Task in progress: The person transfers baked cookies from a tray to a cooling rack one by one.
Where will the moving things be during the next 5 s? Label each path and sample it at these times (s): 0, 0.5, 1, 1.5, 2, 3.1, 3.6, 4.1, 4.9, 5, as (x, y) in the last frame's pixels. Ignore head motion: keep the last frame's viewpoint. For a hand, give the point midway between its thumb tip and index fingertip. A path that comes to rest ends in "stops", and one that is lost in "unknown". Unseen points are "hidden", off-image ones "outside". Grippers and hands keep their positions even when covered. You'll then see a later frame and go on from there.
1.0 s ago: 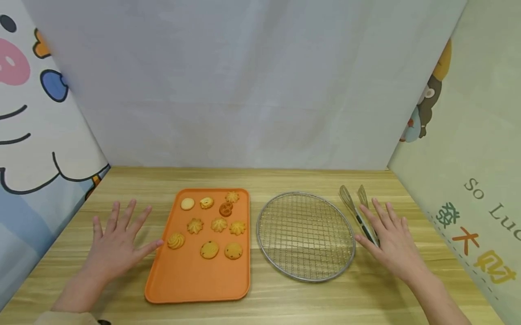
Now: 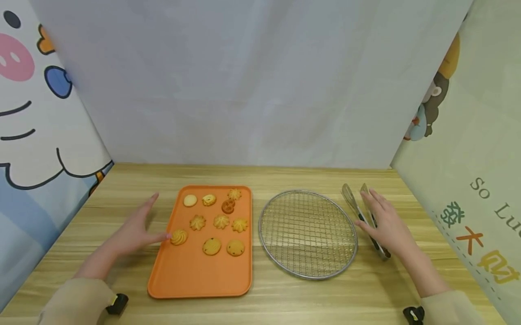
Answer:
metal tongs: (365, 218) (365, 218) (366, 219) (368, 214) (369, 212) (365, 187) (361, 176) (353, 170) (320, 181) (314, 183)
left hand: (167, 209) (173, 216) (175, 218) stops
right hand: (350, 205) (353, 207) (354, 207) (358, 206) (360, 205) (360, 189) (357, 178) (348, 173) (316, 184) (312, 186)

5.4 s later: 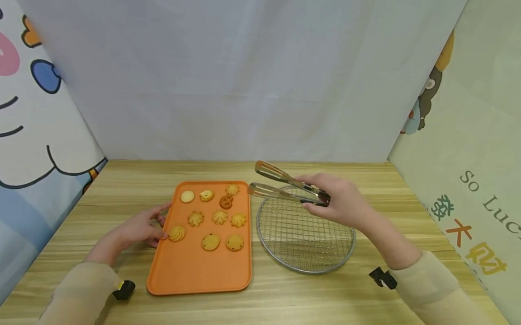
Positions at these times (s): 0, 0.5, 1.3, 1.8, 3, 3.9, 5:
metal tongs: (297, 190) (280, 204) (271, 227) (270, 229) (268, 228) (282, 212) (313, 194)
round chocolate chip cookie: (234, 243) (234, 243) (234, 243) (234, 243) (233, 241) (243, 221) (275, 197)
right hand: (294, 192) (279, 205) (268, 224) (266, 227) (265, 225) (276, 210) (307, 194)

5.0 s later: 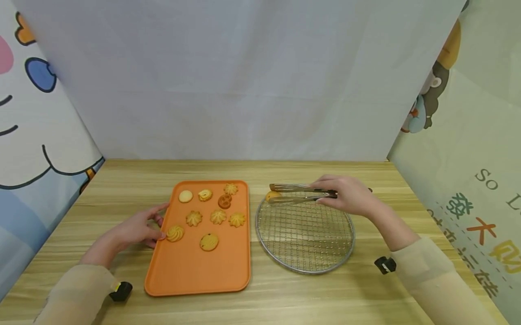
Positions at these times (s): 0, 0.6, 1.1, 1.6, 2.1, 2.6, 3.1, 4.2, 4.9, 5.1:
metal tongs: (313, 193) (321, 192) (322, 191) (322, 193) (322, 193) (322, 190) (319, 188) (289, 196) (263, 209) (257, 219)
round chocolate chip cookie: (274, 196) (284, 192) (286, 190) (286, 193) stops
right hand: (306, 194) (313, 192) (314, 192) (313, 193) (314, 193) (314, 191) (310, 189) (285, 196) (262, 209) (255, 217)

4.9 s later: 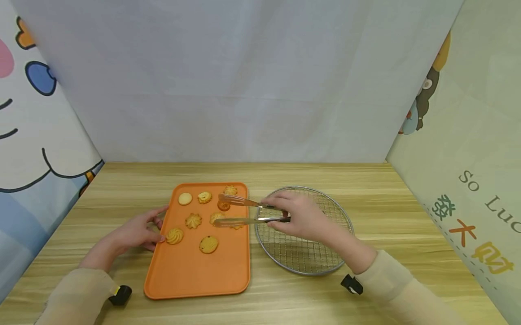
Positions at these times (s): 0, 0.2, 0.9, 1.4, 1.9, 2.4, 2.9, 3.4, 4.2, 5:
metal tongs: (263, 211) (257, 220) (248, 230) (246, 234) (245, 235) (245, 235) (244, 233) (250, 223) (273, 206) (301, 201)
round chocolate chip cookie: (208, 245) (208, 245) (208, 245) (208, 245) (208, 245) (209, 244) (207, 243) (211, 233) (230, 210) (260, 202)
right hand: (261, 211) (254, 218) (243, 228) (242, 232) (241, 233) (241, 232) (241, 231) (247, 222) (268, 205) (295, 201)

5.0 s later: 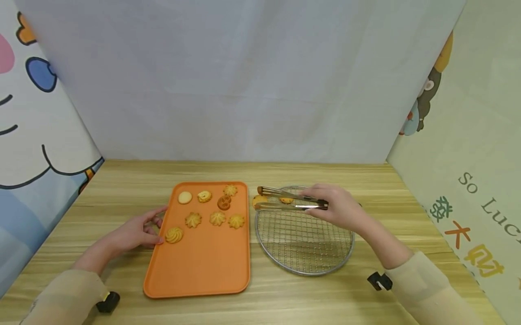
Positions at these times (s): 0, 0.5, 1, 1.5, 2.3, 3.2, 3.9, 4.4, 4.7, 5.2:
metal tongs: (301, 201) (306, 203) (307, 205) (307, 206) (307, 205) (292, 206) (276, 212) (271, 213) stops
round chocolate chip cookie: (260, 201) (269, 202) (273, 205) (274, 208) stops
right hand: (295, 201) (300, 202) (302, 205) (301, 206) (302, 204) (286, 205) (271, 211) (265, 211) stops

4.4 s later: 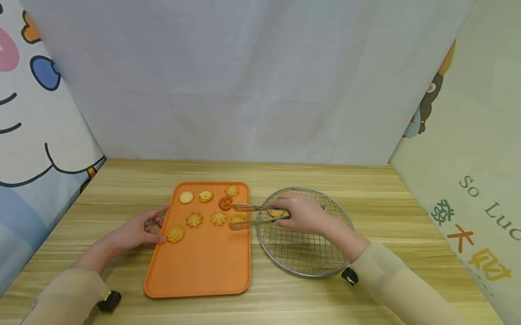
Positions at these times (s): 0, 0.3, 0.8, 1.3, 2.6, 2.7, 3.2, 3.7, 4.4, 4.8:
metal tongs: (273, 214) (271, 214) (270, 213) (269, 214) (281, 206) (283, 205) (300, 208) (311, 214) (310, 223) (309, 224)
flower-shaped cookie: (238, 221) (238, 221) (238, 221) (237, 221) (244, 211) (246, 210) (260, 211) (271, 214) (271, 223) (270, 224)
right hand: (267, 212) (265, 212) (264, 212) (264, 212) (274, 204) (277, 204) (292, 206) (303, 213) (302, 221) (301, 221)

